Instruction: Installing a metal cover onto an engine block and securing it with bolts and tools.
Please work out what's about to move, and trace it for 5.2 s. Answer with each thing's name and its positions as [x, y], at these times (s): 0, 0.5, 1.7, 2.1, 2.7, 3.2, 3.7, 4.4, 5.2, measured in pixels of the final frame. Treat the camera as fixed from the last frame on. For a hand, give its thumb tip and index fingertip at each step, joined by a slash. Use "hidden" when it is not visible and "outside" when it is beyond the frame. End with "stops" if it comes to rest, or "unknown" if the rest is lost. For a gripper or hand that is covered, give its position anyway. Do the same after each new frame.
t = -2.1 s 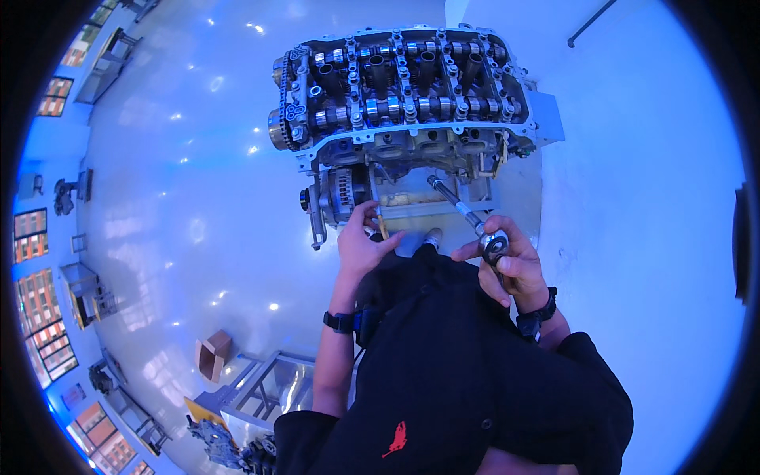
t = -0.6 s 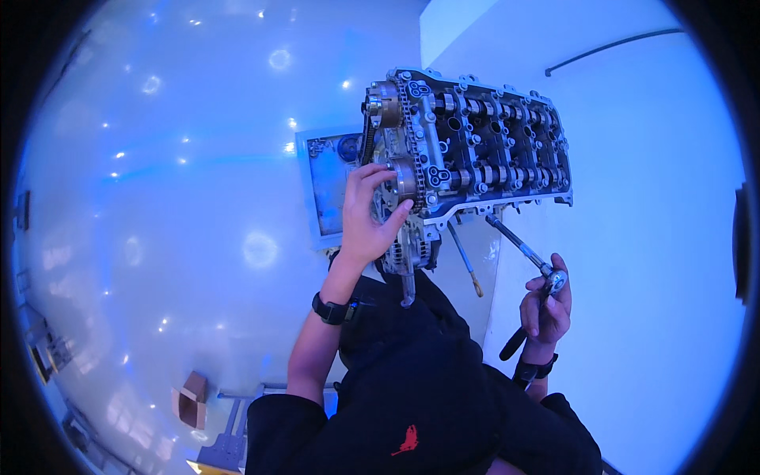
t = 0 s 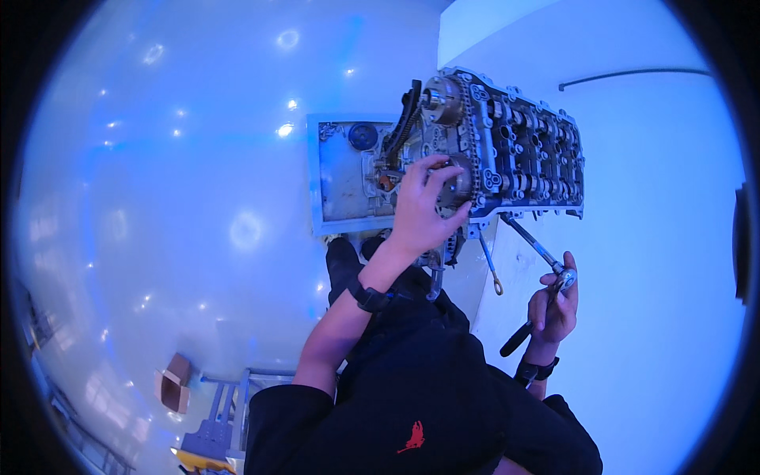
ratchet wrench with extension: [559, 272] [561, 263] [436, 416] [380, 456] outside outside outside hidden hidden
left hand: [464, 203]/[459, 170] [391, 222]/[386, 215] [327, 251]/[323, 253] [336, 270]/[336, 265] [354, 418]/[355, 413] outside outside [331, 463]/[335, 462] [251, 416]/[247, 414]
right hand: [565, 295]/[566, 251] [576, 284]/[569, 245] [446, 423]/[453, 410] [374, 455]/[385, 450] outside/[321, 473] outside outside/[289, 472] [251, 463]/[249, 457] [277, 413]/[277, 404]

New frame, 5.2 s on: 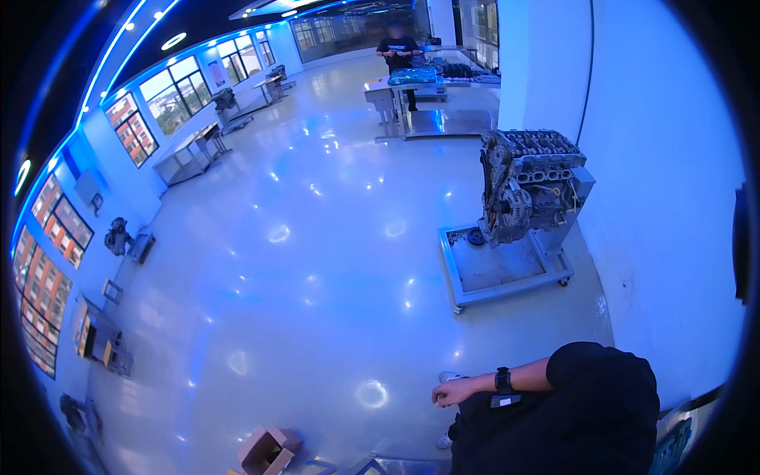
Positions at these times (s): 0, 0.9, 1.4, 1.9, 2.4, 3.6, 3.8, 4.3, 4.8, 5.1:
left hand: [395, 437]/[389, 436] [418, 432]/[411, 426] [414, 462]/[406, 455] [386, 452]/[385, 451] outside outside outside outside outside outside
right hand: [438, 404]/[437, 401] [458, 350]/[458, 350] [518, 345]/[521, 347] [427, 345]/[430, 347] [332, 367]/[335, 367] outside outside outside stops

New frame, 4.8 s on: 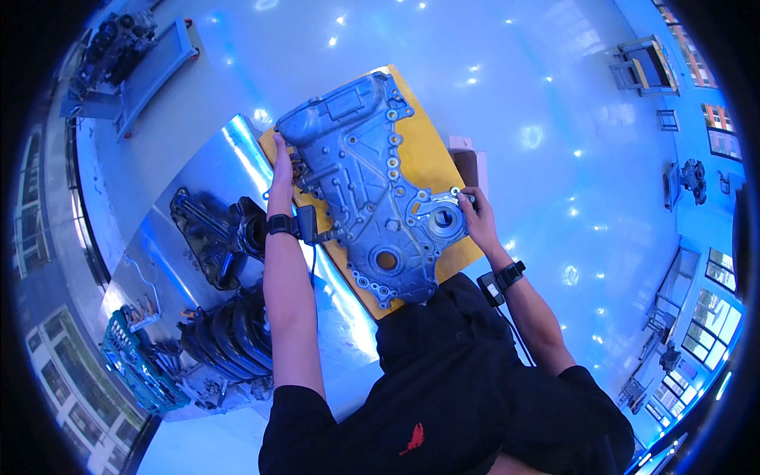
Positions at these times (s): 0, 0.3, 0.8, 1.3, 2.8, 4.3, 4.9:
aluminium timing chain cover: [362, 190] [364, 186] [360, 189] [350, 191] [386, 406] [436, 435] [410, 462]
small metal bracket: hidden hidden hidden [451, 209] [475, 261] [384, 417] [382, 458]
left hand: [279, 131]/[296, 146] [290, 127]/[302, 141] [293, 129]/[303, 137] [276, 116]/[277, 116] outside outside outside
right hand: [461, 194]/[462, 194] [458, 204]/[464, 202] [459, 206]/[465, 204] [464, 214]/[464, 214] [480, 244]/[465, 246] [378, 419]/[380, 416] [372, 461]/[378, 454]

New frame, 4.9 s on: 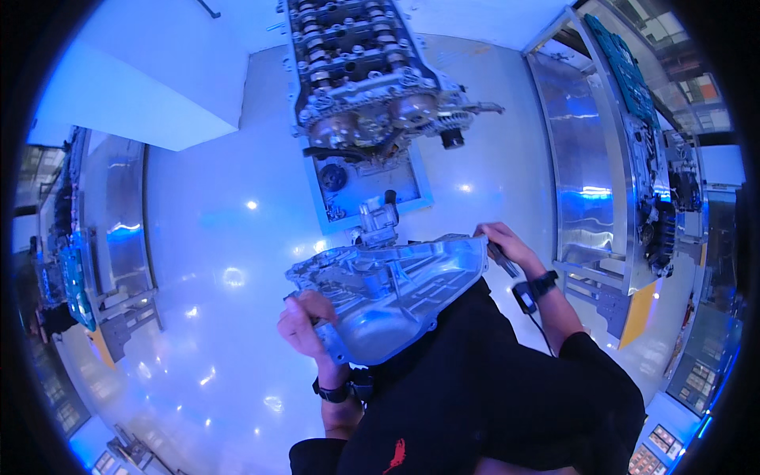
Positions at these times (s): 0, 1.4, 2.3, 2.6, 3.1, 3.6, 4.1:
aluminium timing chain cover: [380, 289] [375, 220] [377, 188] [375, 181] [373, 175] [371, 175] [378, 173]
small metal bracket: [503, 261] [482, 279] [476, 231] [464, 220] [469, 208] [467, 208] [474, 199]
left hand: [282, 304]/[329, 321] [288, 214]/[308, 235] [293, 175]/[315, 189] [282, 169]/[302, 183] [278, 161]/[298, 174] [276, 159]/[302, 171] [285, 153]/[309, 167]
right hand: [484, 226]/[485, 244] [462, 240]/[468, 246] [456, 187]/[466, 211] [444, 176]/[458, 193] [447, 161]/[451, 176] [448, 156]/[454, 177] [463, 150]/[463, 166]

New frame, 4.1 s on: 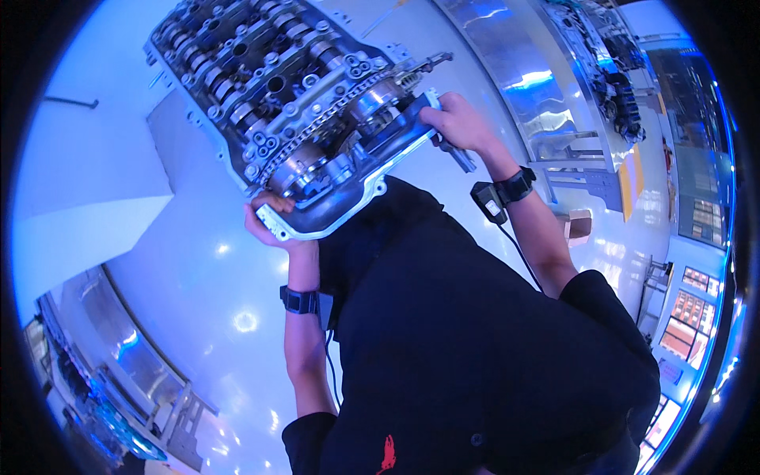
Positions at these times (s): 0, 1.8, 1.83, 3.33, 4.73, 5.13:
aluminium timing chain cover: [351, 176] [339, 171] [336, 170] [364, 173] [366, 152] [379, 148]
small metal bracket: [458, 156] [429, 141] [430, 136] hidden [479, 122] [496, 124]
left hand: [240, 208]/[275, 208] [233, 229]/[241, 213] [236, 228]/[242, 214] [316, 194]/[294, 175] [304, 201]/[314, 187] [327, 185]/[333, 163]
right hand: [426, 110]/[431, 125] [393, 90]/[398, 88] [395, 90]/[399, 88] [429, 84]/[430, 92] [452, 72]/[448, 81] [469, 69]/[466, 80]

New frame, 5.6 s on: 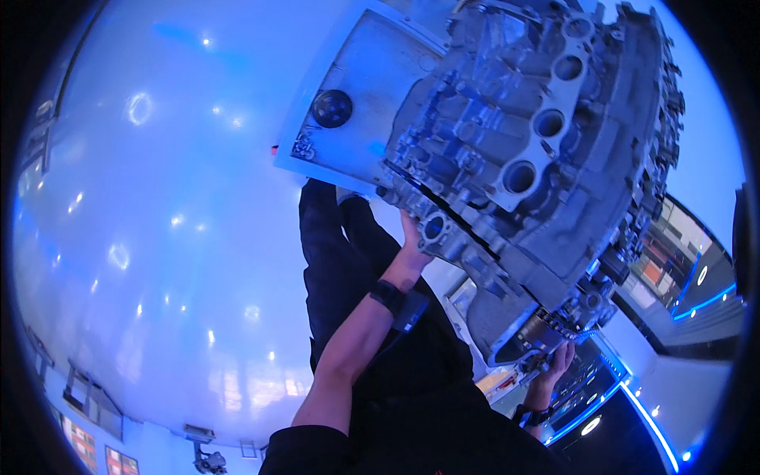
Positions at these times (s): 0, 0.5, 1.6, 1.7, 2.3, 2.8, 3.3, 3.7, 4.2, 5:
aluminium timing chain cover: [477, 279] [442, 274] [461, 233] [472, 224] [480, 215] [489, 211] [466, 117] [460, 119] [458, 135] [496, 148]
small metal bracket: [537, 351] [532, 340] hidden hidden hidden hidden hidden [473, 279] [448, 234] [452, 202]
left hand: [416, 198]/[443, 195] [332, 267]/[355, 262] [284, 261]/[291, 255] [286, 259]/[292, 253] [283, 254]/[277, 250] [281, 253]/[267, 246] [378, 175]/[368, 188] [416, 148]/[412, 162] [404, 173]/[413, 168] [401, 177]/[409, 175]
right hand: [563, 347]/[560, 334] [555, 321]/[547, 313] [556, 338]/[556, 323] [560, 338]/[559, 325] [574, 335]/[566, 324] [574, 335]/[563, 319] [519, 299]/[508, 285] [475, 285]/[473, 272] [460, 225]/[459, 220] [452, 191]/[465, 196]

